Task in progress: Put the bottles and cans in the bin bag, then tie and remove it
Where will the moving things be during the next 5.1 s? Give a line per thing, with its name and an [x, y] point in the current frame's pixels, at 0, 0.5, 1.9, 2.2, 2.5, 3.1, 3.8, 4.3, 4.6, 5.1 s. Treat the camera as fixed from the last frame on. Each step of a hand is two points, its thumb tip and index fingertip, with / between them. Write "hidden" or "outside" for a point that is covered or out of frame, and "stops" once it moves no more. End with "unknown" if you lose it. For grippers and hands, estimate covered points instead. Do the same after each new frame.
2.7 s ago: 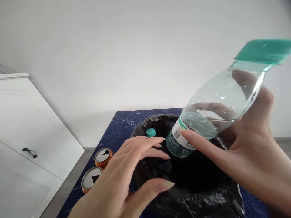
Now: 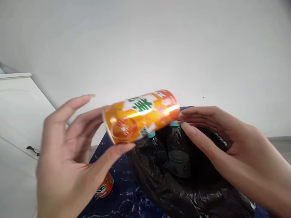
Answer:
orange soda can: hidden [158, 146] [189, 175] stops
orange soda can: [104, 187] [104, 187] [104, 187] [104, 187] [101, 182] hidden hidden hidden [179, 123] [208, 110]
left hand: [131, 140]/[91, 97] [160, 158]/[136, 114] [112, 145]/[108, 137] [105, 169]/[107, 150] [100, 167]/[105, 156] unknown
right hand: [184, 128]/[179, 115] [177, 145]/[166, 129] [177, 142]/[171, 143] [177, 144]/[172, 144] [177, 143]/[172, 143] [176, 144]/[171, 145] [176, 141]/[171, 142] [189, 139]/[185, 99] [182, 138]/[182, 108] [188, 123]/[217, 78]

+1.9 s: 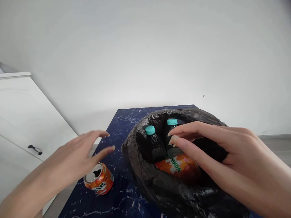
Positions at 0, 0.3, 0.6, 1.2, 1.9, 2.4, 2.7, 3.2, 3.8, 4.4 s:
orange soda can: [99, 179] [99, 179] [99, 179] hidden hidden hidden [174, 121] [204, 108] [165, 154] [165, 154]
left hand: [111, 143]/[108, 135] [105, 167]/[106, 148] [100, 165]/[104, 155] unknown
right hand: [174, 139]/[169, 141] [175, 141]/[170, 142] [174, 141]/[170, 141] [173, 142]/[169, 143] [173, 138]/[168, 140] [186, 137]/[182, 96] [179, 136]/[179, 106] [185, 121]/[215, 75] [193, 119]/[187, 111] [201, 104]/[194, 111]

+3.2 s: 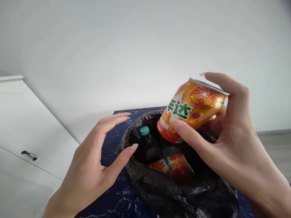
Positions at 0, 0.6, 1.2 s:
orange soda can: [191, 110] [159, 154] [159, 154]
left hand: [131, 145]/[128, 119] [131, 146]/[133, 126] [125, 127]/[133, 127]
right hand: [172, 123]/[199, 80] [181, 121]/[177, 113] [192, 105]/[187, 112]

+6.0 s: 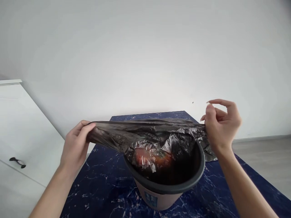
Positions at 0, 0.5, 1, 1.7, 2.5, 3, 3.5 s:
black bin bag: [157, 147] [157, 145] [158, 144] [162, 138] [159, 150] [150, 144] [143, 151]
left hand: [97, 123]/[93, 130] [103, 169]/[127, 149] [108, 137]/[130, 117] [107, 107]/[114, 117] [138, 126]/[132, 153] [155, 139]/[152, 134] [147, 134]/[144, 124]
right hand: [206, 106]/[208, 104] [189, 116]/[187, 115] [198, 133]/[170, 119] [211, 96]/[195, 103] [192, 99]/[195, 125] [150, 84]/[135, 100] [104, 121]/[89, 125]

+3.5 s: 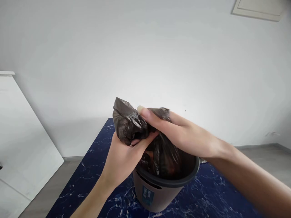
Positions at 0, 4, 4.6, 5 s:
black bin bag: [157, 142] [190, 154] [184, 151] [169, 147]
left hand: [157, 131]/[153, 124] [159, 146]/[166, 153] [192, 140]/[181, 148] [160, 116]/[160, 130]
right hand: [137, 117]/[119, 119] [210, 134]/[184, 156] [173, 113]/[171, 130] [176, 136]/[157, 126]

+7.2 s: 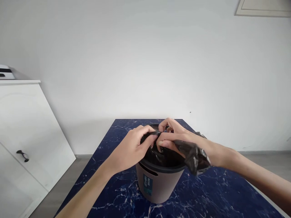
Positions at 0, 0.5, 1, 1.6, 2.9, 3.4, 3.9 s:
black bin bag: [163, 151] [165, 149] [162, 148] [159, 147] [159, 139] [211, 152] [271, 167]
left hand: [158, 133]/[158, 143] [162, 132]/[160, 137] [162, 125]/[161, 133] [145, 126]/[139, 132] [129, 151]/[129, 158] [132, 159]/[132, 164] [133, 159]/[133, 163]
right hand: [167, 144]/[161, 151] [174, 134]/[170, 133] [171, 125]/[158, 127] [181, 150]/[161, 127] [165, 130]/[166, 123] unknown

